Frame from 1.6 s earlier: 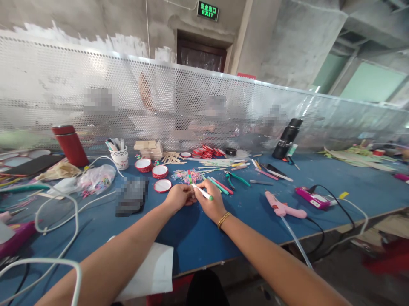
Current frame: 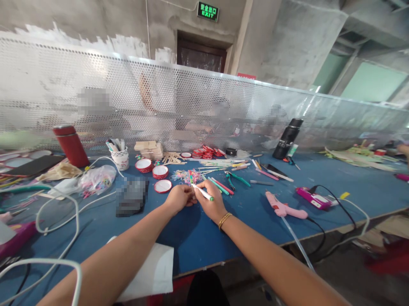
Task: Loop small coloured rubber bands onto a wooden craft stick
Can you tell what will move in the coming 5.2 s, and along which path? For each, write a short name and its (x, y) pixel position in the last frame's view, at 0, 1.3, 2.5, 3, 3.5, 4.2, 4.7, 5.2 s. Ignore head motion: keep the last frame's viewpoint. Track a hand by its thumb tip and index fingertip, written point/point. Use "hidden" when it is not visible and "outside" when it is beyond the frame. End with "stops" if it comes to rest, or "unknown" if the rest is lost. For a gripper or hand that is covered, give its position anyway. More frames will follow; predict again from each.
left hand: (200, 192)/(196, 197) (200, 192)/(195, 196) (202, 194)/(195, 197) (204, 196)/(195, 198) (201, 195)/(195, 199) (198, 195)/(198, 198) (197, 198)/(198, 199) (195, 199)/(194, 201)

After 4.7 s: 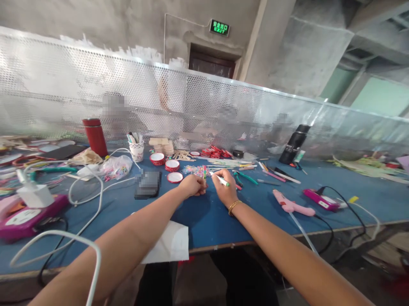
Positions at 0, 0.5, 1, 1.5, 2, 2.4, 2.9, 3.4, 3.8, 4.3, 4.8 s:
white marker with green end: (221, 180) (219, 181) (217, 183) (220, 182) (215, 182) stops
right hand: (214, 175)/(215, 177) (211, 176)/(212, 179) (211, 177)/(211, 180) (213, 177)/(214, 181) (208, 179)/(208, 182) stops

